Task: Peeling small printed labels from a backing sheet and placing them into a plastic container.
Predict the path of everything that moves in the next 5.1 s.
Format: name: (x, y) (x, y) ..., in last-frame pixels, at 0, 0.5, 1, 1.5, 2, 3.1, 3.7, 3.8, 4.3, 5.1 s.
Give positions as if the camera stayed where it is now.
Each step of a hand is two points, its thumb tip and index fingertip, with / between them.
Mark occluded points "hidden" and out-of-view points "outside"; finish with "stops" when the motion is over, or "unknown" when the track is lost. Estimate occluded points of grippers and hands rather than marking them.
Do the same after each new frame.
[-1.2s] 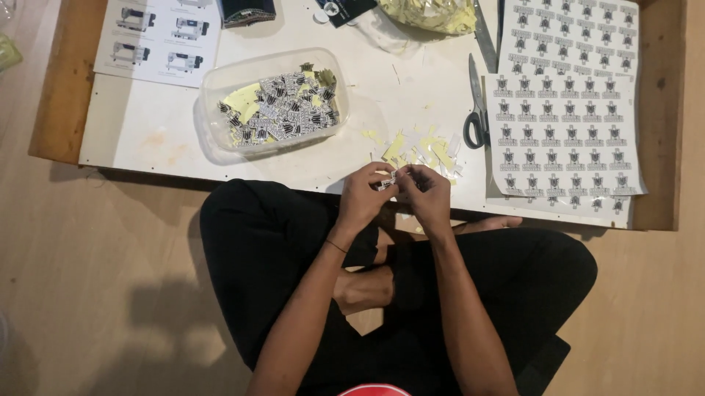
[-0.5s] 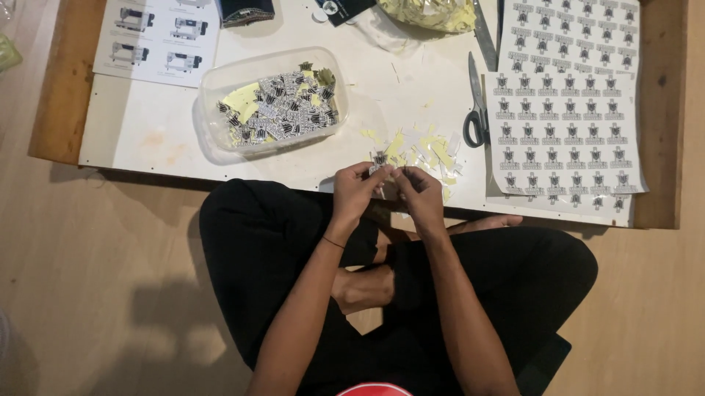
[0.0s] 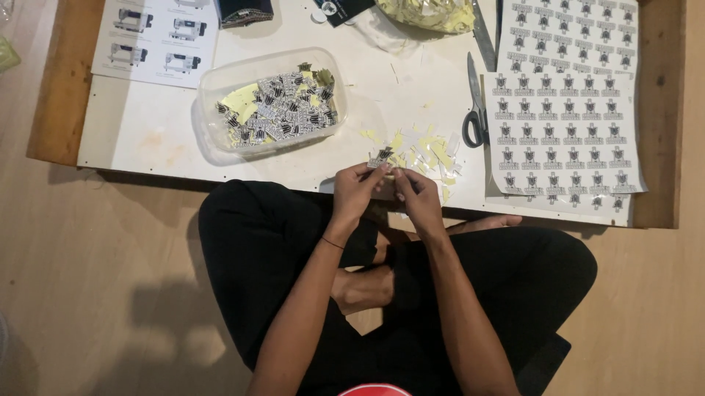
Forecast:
left hand: (388, 165)/(387, 172) (384, 168)/(384, 180) (388, 170)/(388, 179) (390, 172)/(387, 179) (391, 167)/(390, 179) (395, 177)/(391, 160) (385, 168)/(378, 162) (383, 165)/(377, 160) (384, 167)/(383, 163) (385, 168)/(382, 164)
right hand: (396, 168)/(388, 182) (402, 172)/(390, 193) (396, 172)/(394, 199) (396, 171)/(390, 191) (397, 175)/(396, 180) (393, 175)/(393, 175) (403, 167)/(392, 186) (397, 171)/(385, 190) (391, 175)/(391, 202) (392, 176)/(388, 199)

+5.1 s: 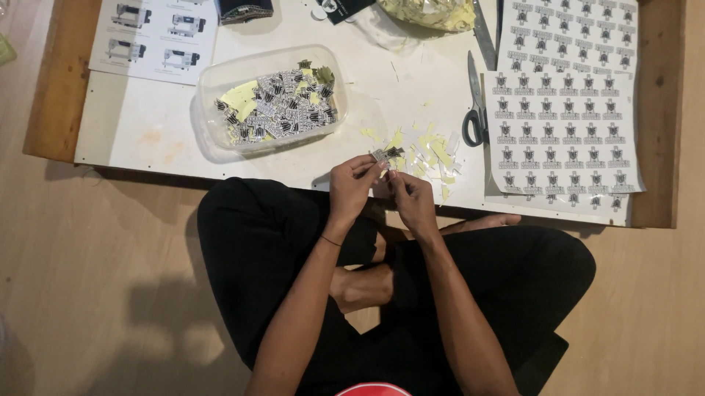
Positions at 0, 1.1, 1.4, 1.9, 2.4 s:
small black-and-white printed label: (387, 154) (392, 162) (387, 154) (392, 161) (390, 177)
left hand: (384, 164)/(381, 160) (383, 166)/(381, 159) (380, 164)/(377, 157) (383, 161)/(381, 152) (396, 186)/(395, 172)
right hand: (391, 172)/(386, 196) (389, 175)/(384, 197) (391, 176)/(386, 196) (391, 174)/(391, 176) (416, 161)/(398, 160)

